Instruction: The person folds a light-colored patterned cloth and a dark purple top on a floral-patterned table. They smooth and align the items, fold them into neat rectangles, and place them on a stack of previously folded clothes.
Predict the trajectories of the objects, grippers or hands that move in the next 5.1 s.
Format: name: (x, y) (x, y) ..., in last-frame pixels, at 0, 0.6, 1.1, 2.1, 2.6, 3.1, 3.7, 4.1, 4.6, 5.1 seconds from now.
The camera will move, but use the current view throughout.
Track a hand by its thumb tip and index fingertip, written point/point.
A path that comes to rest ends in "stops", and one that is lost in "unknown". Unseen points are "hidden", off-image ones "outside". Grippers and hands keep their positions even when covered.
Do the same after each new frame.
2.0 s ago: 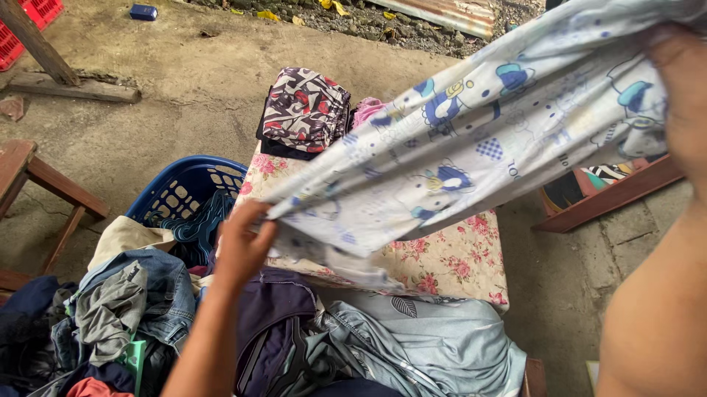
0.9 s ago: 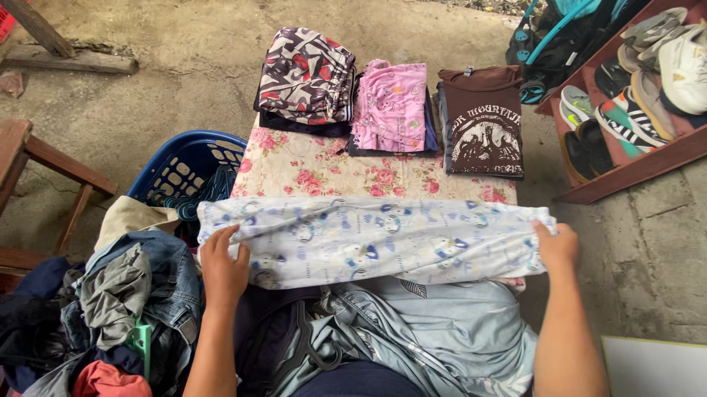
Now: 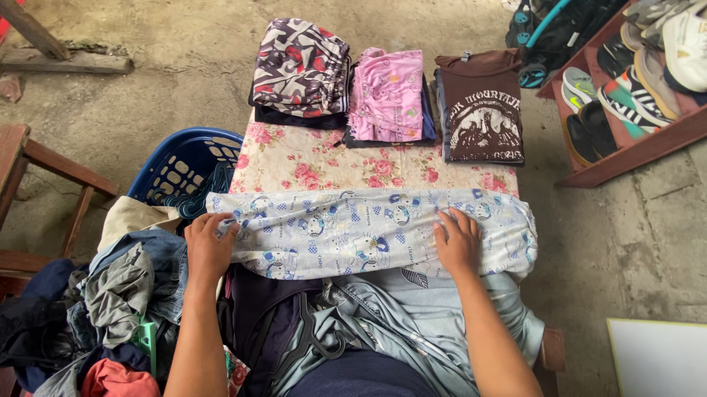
light blue cartoon-print pants: (370, 234) (371, 231) (369, 231) (372, 224) (378, 222) (382, 225) (374, 218) (374, 218) (377, 210) (378, 215)
left hand: (240, 228)/(232, 218) (254, 229)/(249, 218) (239, 209)/(234, 208) (286, 262)/(269, 236) (266, 247)/(264, 240) (233, 199)/(212, 189) (210, 153)/(206, 152) (234, 203)/(209, 193) (212, 168)/(203, 160) (199, 192)/(190, 188)
right hand: (436, 228)/(441, 214) (425, 202)/(424, 187) (418, 192)/(420, 187) (400, 266)/(403, 260) (410, 276)/(413, 271) (421, 261)/(424, 258) (422, 257)/(424, 248) (391, 272)/(396, 249) (408, 230)/(407, 227) (400, 246)/(401, 239)

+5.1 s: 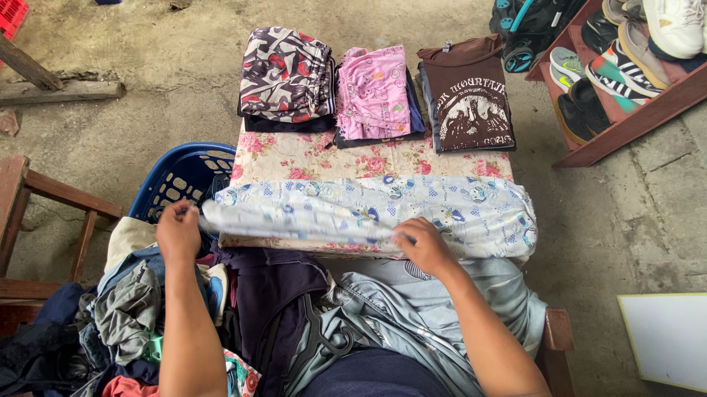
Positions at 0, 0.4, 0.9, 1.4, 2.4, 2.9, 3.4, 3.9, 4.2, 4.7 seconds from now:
light blue cartoon-print pants: (371, 212) (374, 220) (375, 219) (374, 216) (375, 219) (360, 219) (367, 222) (360, 197) (373, 204) (364, 203)
left hand: (193, 207)/(185, 204) (245, 226)/(215, 213) (228, 231)/(216, 227) (218, 230)/(210, 233) (224, 192)/(219, 190) (220, 206)/(200, 208) (226, 218)/(212, 225) (187, 184)/(181, 194) (231, 197)/(215, 185) (405, 247)/(409, 221)
right hand: (394, 241)/(395, 234) (417, 242)/(420, 234) (435, 234)/(439, 223) (435, 232)/(439, 221) (405, 201)/(408, 181) (514, 199)/(526, 202) (527, 199)/(527, 197) (545, 172)/(550, 157) (525, 180)/(534, 171) (452, 322)/(431, 291)

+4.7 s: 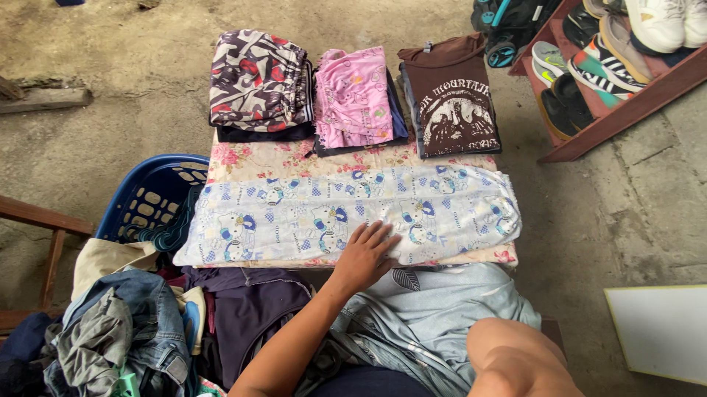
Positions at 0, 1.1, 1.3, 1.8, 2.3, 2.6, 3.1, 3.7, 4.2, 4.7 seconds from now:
left hand: (395, 263)/(398, 235) (397, 265)/(407, 245) (395, 266)/(408, 247) (393, 267)/(406, 247) (392, 223)/(390, 201) (388, 221)/(368, 187) (389, 219)/(367, 188) (196, 220)/(175, 217) (195, 226)/(200, 229) (176, 215)/(160, 196)
right hand: (439, 382)/(415, 347) (384, 190)/(382, 174) (386, 180)/(386, 176) (356, 195)/(355, 175) (413, 203)/(416, 181) (417, 195)/(429, 172) (480, 189)/(498, 173) (512, 207)/(524, 210) (514, 206)/(519, 209) (537, 203)/(547, 195)

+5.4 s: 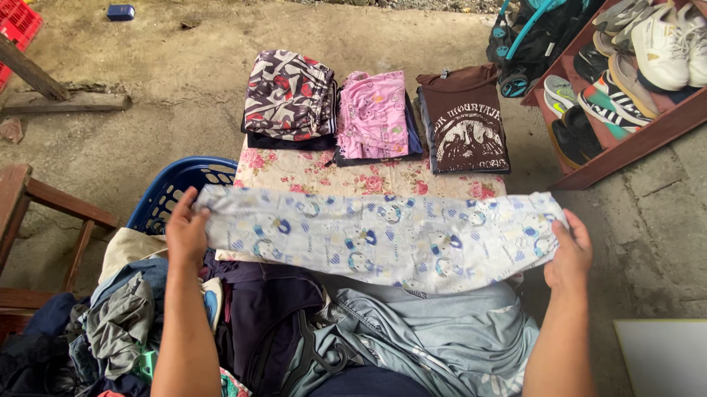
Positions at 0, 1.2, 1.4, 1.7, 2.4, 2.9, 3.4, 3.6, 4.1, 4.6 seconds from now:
light blue cartoon-print pants: (381, 237) (406, 233) (412, 232) (411, 231) (409, 232) (385, 232) (403, 228) (423, 228) (440, 229) (428, 233)
left hand: (209, 209)/(195, 187) (370, 239)/(378, 209) (384, 250)/(392, 221) (362, 224)/(350, 199) (307, 223)/(289, 202) (274, 218)/(268, 215) (319, 207)/(310, 185) (385, 206)/(381, 180) (406, 235)/(404, 212) (356, 252)/(341, 225)
right hand: (557, 224)/(562, 212) (526, 229)/(531, 220) (526, 228)/(531, 218) (526, 228)/(530, 219) (523, 231)/(531, 222) (501, 239)/(516, 226) (431, 252)/(433, 235) (432, 252)/(433, 236) (436, 245)/(448, 226) (356, 210)/(366, 178)

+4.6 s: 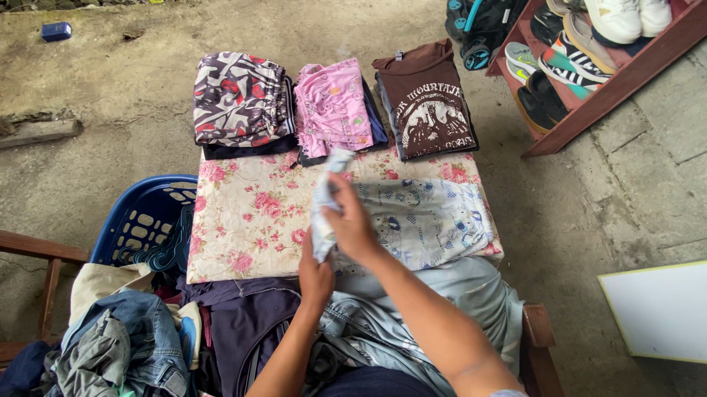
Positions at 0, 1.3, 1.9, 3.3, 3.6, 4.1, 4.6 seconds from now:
light blue cartoon-print pants: (400, 223) (342, 227) (348, 228) (348, 229) (371, 226) (403, 221) (405, 220)
left hand: (332, 251)/(313, 226) (280, 266)/(239, 242) (240, 279)/(245, 250) (242, 259)/(218, 244) (289, 248)/(273, 223) (355, 248)/(351, 227) (369, 244)/(362, 220)
right hand: (322, 211)/(327, 176) (245, 207)/(257, 178) (290, 221)/(298, 192) (290, 245)/(287, 227) (291, 227)/(287, 224) (387, 222)/(385, 210) (385, 217)/(393, 190)

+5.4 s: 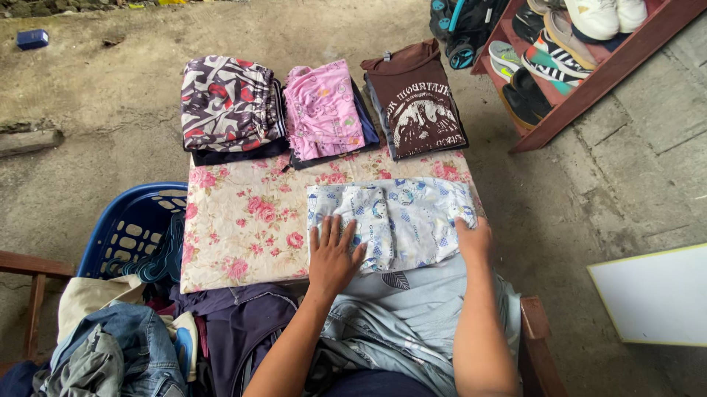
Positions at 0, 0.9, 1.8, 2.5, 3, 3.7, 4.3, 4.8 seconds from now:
light blue cartoon-print pants: (392, 224) (355, 234) (355, 236) (339, 237) (340, 210) (321, 129) (337, 219) (342, 220)
left hand: (364, 247)/(351, 221) (353, 254)/(343, 233) (326, 253)/(311, 236) (302, 250)/(315, 237) (280, 236)/(307, 226) (290, 220)/(275, 203) (309, 208)/(297, 195) (309, 198)/(291, 179)
right hand: (456, 221)/(474, 219) (323, 243)/(322, 223) (335, 291)/(333, 247) (374, 228)/(364, 216) (371, 200)/(367, 182) (342, 108)/(322, 100) (326, 172)/(320, 149) (362, 202)/(361, 185)

